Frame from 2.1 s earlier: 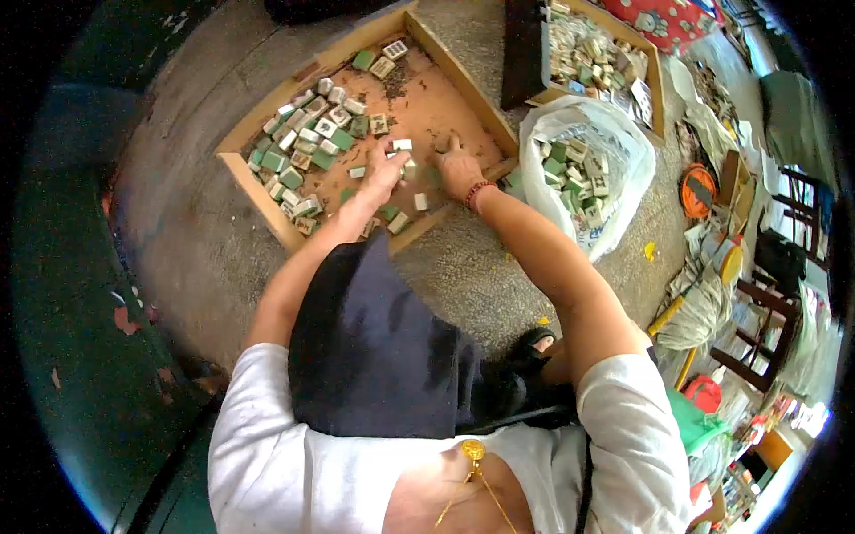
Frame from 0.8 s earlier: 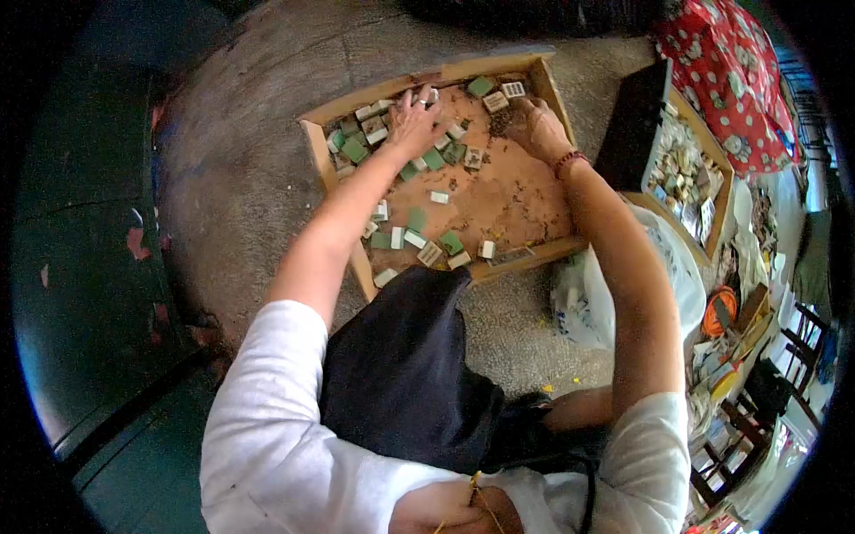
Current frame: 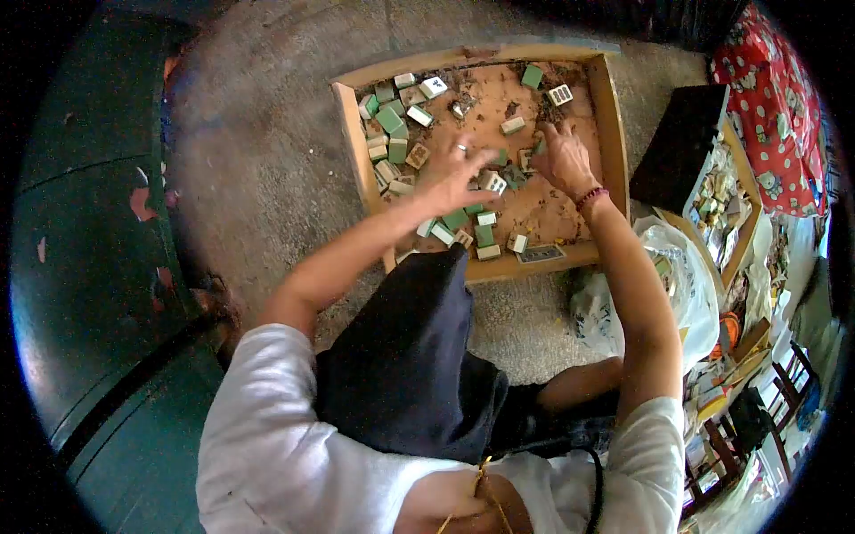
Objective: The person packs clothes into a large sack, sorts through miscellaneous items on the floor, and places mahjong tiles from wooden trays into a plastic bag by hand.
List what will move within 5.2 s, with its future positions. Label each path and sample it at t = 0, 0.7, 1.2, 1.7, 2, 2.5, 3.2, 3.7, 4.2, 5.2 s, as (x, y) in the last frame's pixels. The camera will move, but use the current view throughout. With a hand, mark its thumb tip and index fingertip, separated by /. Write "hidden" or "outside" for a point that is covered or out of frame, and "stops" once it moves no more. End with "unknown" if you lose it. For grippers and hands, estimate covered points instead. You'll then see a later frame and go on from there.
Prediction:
handful of green and white mahjong tiles: (505, 174) (466, 193) (463, 195) (456, 193) (457, 193) (519, 204) hidden hidden hidden hidden
handful of green and white mahjong tiles: hidden hidden hidden hidden hidden hidden hidden (563, 93) (537, 104) (464, 174)
left hand: (493, 194)/(492, 149) (448, 222)/(458, 160) (460, 200)/(463, 167) (468, 180)/(467, 164) (464, 176)/(465, 165) (529, 197)/(530, 178) (621, 244)/(634, 211) (562, 91)/(555, 72) (550, 110)/(537, 93) (472, 194)/(474, 151)
right hand: (537, 162)/(545, 125) (477, 220)/(498, 178) (471, 209)/(488, 182) (469, 195)/(482, 183) (475, 193)/(480, 185) (529, 201)/(517, 187) (670, 314)/(684, 295) (611, 280)/(617, 264) (469, 242)/(480, 206) (472, 243)/(462, 217)

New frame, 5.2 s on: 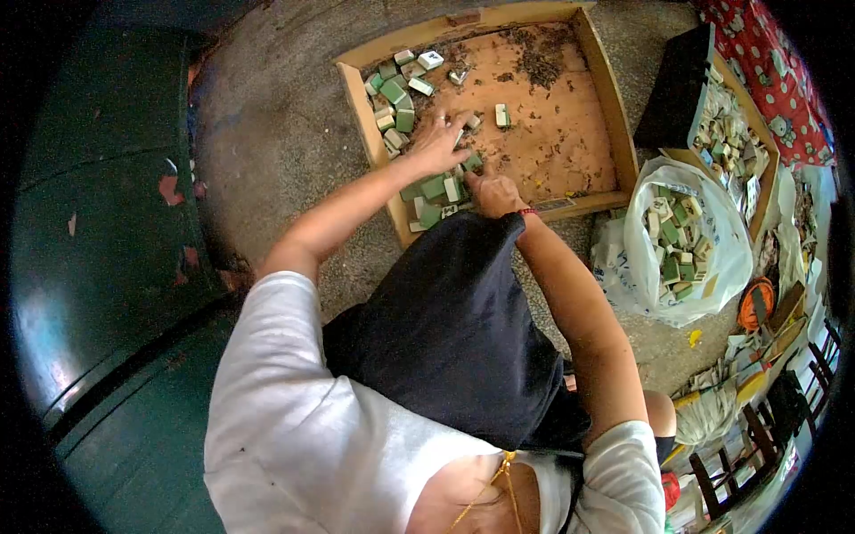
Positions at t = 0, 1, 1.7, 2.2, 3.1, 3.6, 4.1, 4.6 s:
handful of green and white mahjong tiles: (464, 131) (698, 221) hidden hidden hidden hidden hidden hidden
handful of green and white mahjong tiles: hidden hidden (457, 196) (462, 196) (459, 185) (511, 172) (695, 276) hidden
left hand: (473, 148)/(471, 108) (692, 219)/(706, 206) (450, 212)/(458, 156) (443, 220)/(463, 171) (453, 197)/(467, 163) (511, 163)/(522, 143) (674, 289)/(692, 246) (417, 219)/(434, 164)
right hand: (480, 197)/(468, 174) (517, 198)/(503, 175) (539, 214)/(535, 195) (477, 209)/(486, 183) (453, 203)/(468, 172) (522, 182)/(516, 155) (705, 284)/(712, 249) (504, 185)/(497, 153)

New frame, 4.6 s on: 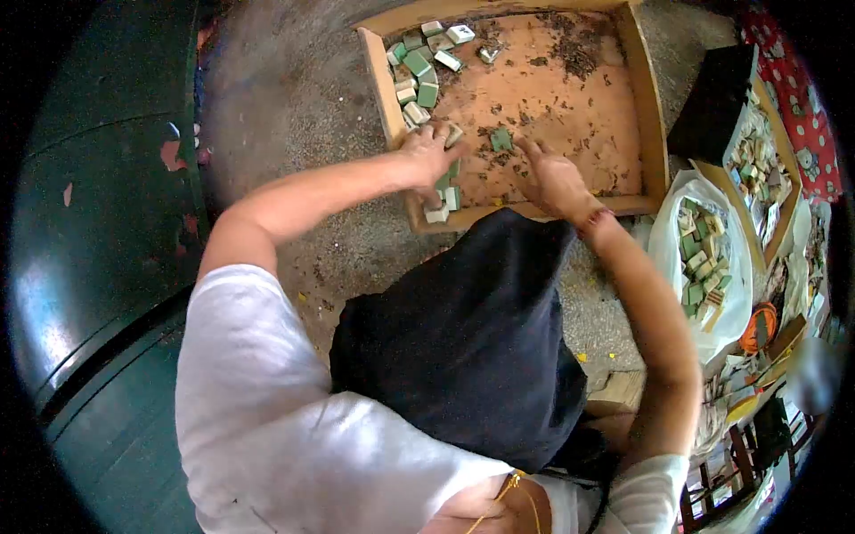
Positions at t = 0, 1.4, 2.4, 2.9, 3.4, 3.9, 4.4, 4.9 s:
white plastic bag: (700, 262) (700, 262) (699, 281) (702, 292) stops
handful of green and white mahjong tiles: (446, 160) (519, 155) hidden hidden hidden hidden hidden hidden
handful of green and white mahjong tiles: hidden hidden hidden hidden (447, 194) (442, 166) (553, 194) (706, 257)
handful of green and white mahjong tiles: hidden hidden hidden hidden (493, 194) (465, 138) (520, 129) hidden
left hand: (433, 203)/(456, 145) (509, 154)/(531, 124) (671, 224)/(665, 210) (494, 149)/(483, 124) (445, 208)/(458, 166) (466, 200)/(467, 183) (467, 197)/(465, 189) (708, 288)/(718, 261)
right hand: (531, 177)/(527, 141) (533, 151)/(523, 145) (766, 302)/(760, 313) (776, 333)/(779, 336) (515, 203)/(512, 185) (465, 147)/(458, 122) (522, 142)/(520, 122) (723, 332)/(735, 318)

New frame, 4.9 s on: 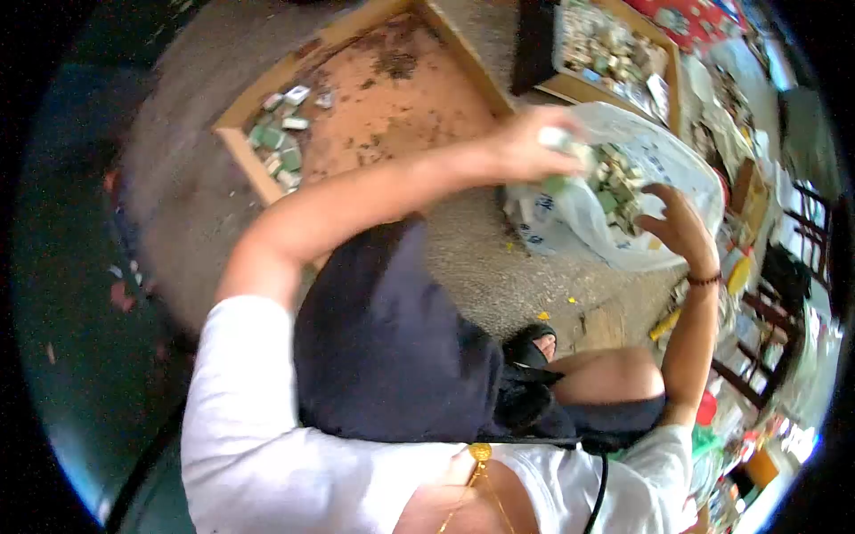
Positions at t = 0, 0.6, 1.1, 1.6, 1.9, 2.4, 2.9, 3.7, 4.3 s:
dirty white mahjong tile: (325, 100) (316, 89) (447, 135) (548, 139) hidden hidden hidden hidden hidden
handful of green and white mahjong tiles: hidden hidden hidden hidden (289, 105) (318, 137) (360, 172) (356, 200) (380, 142)
left hand: (578, 180)/(580, 152) (327, 94)/(313, 85) (439, 111)/(439, 119) (349, 116)/(328, 95) (310, 102)/(284, 92) (345, 132)/(315, 106) (355, 164)/(351, 145) (358, 215)/(358, 201) (339, 140)/(339, 137)
right hand: (645, 213)/(651, 194) (620, 186)/(622, 178) (438, 151)/(442, 121) (554, 151)/(538, 131) (619, 209)/(622, 176) (545, 167)/(548, 138) (374, 181)/(362, 139) (371, 211)/(360, 184) (384, 134)/(364, 126)

